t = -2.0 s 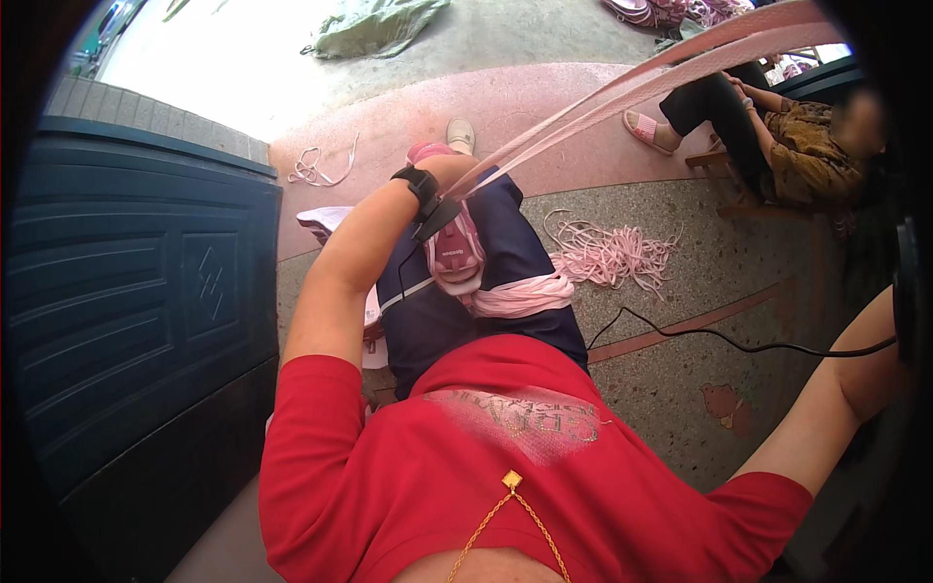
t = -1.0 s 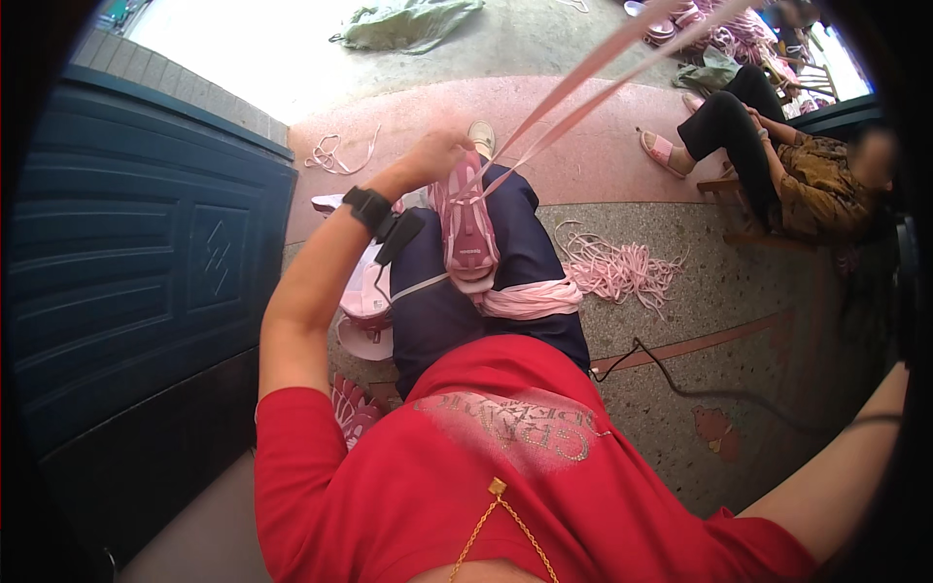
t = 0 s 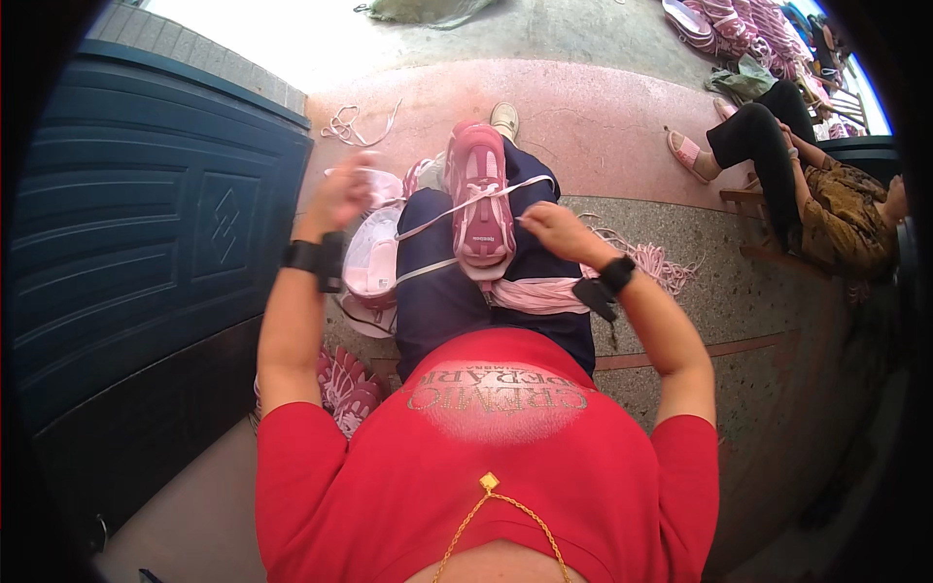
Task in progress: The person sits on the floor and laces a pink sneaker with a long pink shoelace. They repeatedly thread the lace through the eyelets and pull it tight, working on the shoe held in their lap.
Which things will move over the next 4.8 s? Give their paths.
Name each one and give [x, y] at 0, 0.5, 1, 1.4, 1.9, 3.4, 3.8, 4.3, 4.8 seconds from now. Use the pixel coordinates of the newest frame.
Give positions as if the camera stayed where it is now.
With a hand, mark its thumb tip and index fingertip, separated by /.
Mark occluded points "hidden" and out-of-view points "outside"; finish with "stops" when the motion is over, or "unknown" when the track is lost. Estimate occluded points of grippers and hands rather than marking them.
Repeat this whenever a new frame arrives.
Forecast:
long pink shoelace: [484, 194] [486, 193] [482, 188] [483, 187] [482, 188] [489, 190] [493, 178] [494, 185] [541, 195]
left hand: [360, 152]/[368, 161] [461, 214]/[460, 218] [444, 197]/[450, 198] [455, 194]/[455, 196] [455, 195]/[456, 194] [476, 201]/[473, 189] [482, 179]/[473, 176] [502, 166]/[495, 160] [471, 194]/[458, 182]
right hand: [525, 221]/[526, 222] [514, 199]/[515, 197] [509, 195]/[507, 189] [504, 195]/[511, 196] [504, 195]/[510, 196] [507, 205]/[502, 195] [500, 206]/[497, 199] [517, 183]/[514, 178] [832, 163]/[827, 162]

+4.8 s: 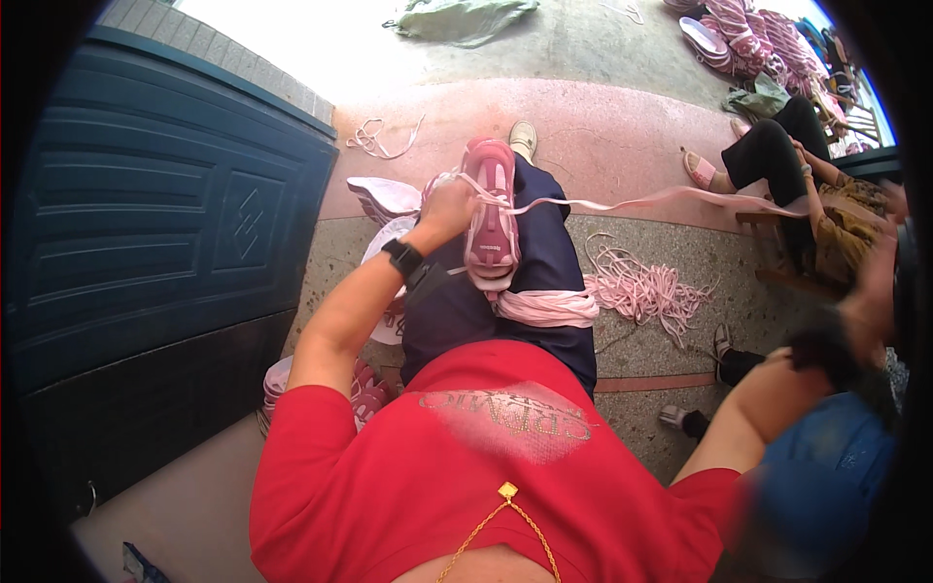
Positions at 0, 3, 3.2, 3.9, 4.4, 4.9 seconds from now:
long pink shoelace: [539, 203] [542, 187] [501, 198] [491, 204] stops
left hand: [480, 205]/[468, 193] [512, 166]/[518, 178] [237, 134]/[231, 154] [458, 209]/[465, 214] [463, 215]/[462, 218] [470, 212]/[462, 215]

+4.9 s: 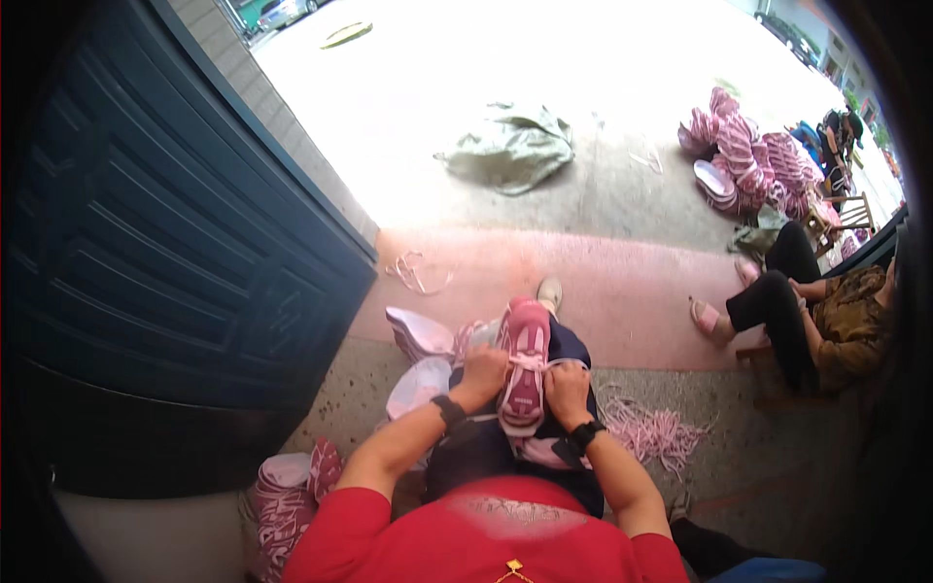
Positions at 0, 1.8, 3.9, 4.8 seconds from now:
long pink shoelace: [526, 361] [581, 375] [537, 362] [528, 363]
left hand: [508, 365]/[500, 366] [514, 344]/[520, 335] [344, 254]/[336, 270] [515, 373]/[507, 368]
right hand: [545, 373]/[552, 375] [874, 314]/[870, 326] unknown

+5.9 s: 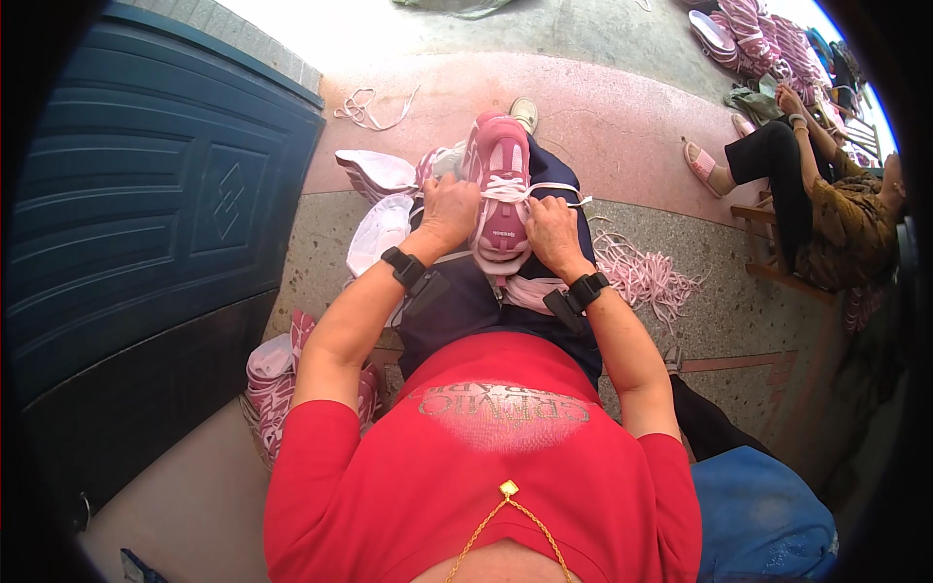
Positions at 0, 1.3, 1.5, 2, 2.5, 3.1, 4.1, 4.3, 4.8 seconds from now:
long pink shoelace: [504, 189] [507, 188] [507, 189] [510, 188] [511, 188] [503, 191] [507, 192] [490, 196] [484, 204]
left hand: [477, 200]/[469, 200] [496, 206]/[492, 201] [492, 208]/[488, 206] [500, 210]/[496, 207] [494, 217]/[497, 196] [503, 240]/[499, 235] [475, 209]/[484, 196] [407, 199]/[405, 194] [215, 213]/[219, 206]
right hand: [529, 218]/[530, 203] [523, 211]/[523, 206] [530, 196]/[532, 192] [523, 214]/[530, 201] [525, 221]/[526, 207] [514, 215]/[512, 210] [532, 190]/[521, 178] [543, 188]/[533, 182] [541, 206]/[539, 197]

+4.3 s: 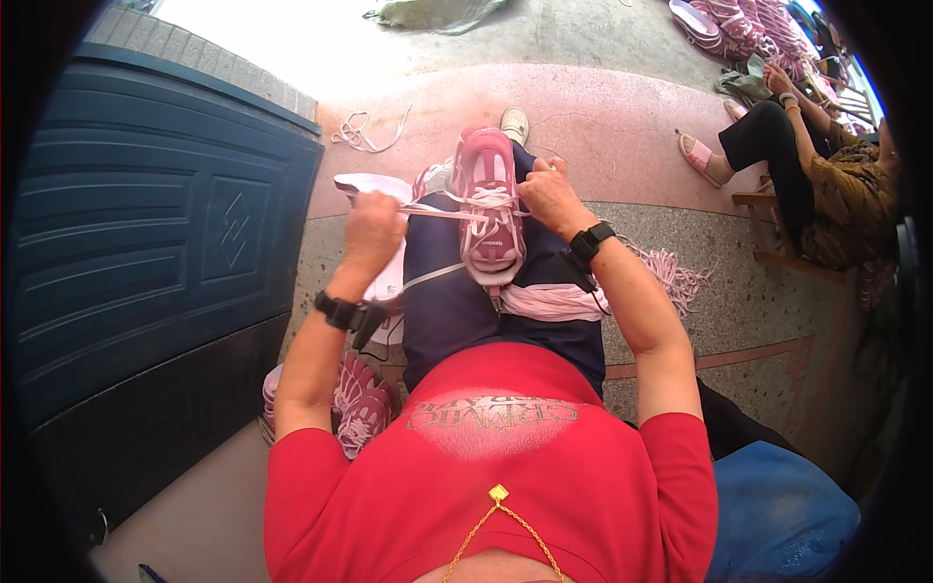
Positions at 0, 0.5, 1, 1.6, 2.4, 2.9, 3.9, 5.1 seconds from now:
long pink shoelace: [478, 207] [474, 216] [475, 208] [498, 201] [493, 199] [446, 212] [496, 210] [494, 212]
left hand: [398, 217]/[395, 213] [221, 242]/[224, 236] [394, 190]/[395, 186] [496, 214]/[489, 211] [484, 202]/[481, 194] [154, 192]/[166, 183] [477, 187]/[478, 183] [458, 205]/[456, 202]
right hand: [531, 195]/[521, 189] [530, 212]/[527, 204] [510, 233]/[501, 224] [515, 214]/[514, 200] [498, 209]/[495, 203] [502, 212]/[504, 200] [587, 227]/[575, 230] [704, 239]/[702, 233]

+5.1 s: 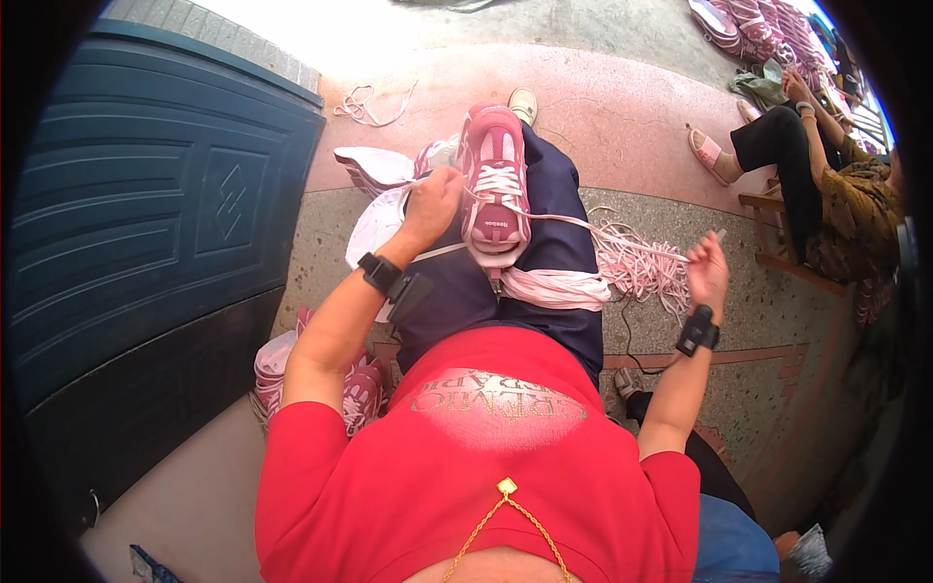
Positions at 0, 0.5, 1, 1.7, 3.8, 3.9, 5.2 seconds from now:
left hand: [463, 183]/[460, 180] [488, 198]/[482, 192] [481, 187]/[474, 182] [474, 178]/[466, 170] [466, 204]/[466, 206] [465, 203]/[465, 205] [475, 210]/[469, 201]
right hand: [712, 238]/[710, 232] [557, 199]/[554, 207] [528, 209]/[534, 217] [536, 217]/[542, 221] [536, 220]/[533, 221] [538, 219]/[537, 220] [519, 211]/[528, 204]

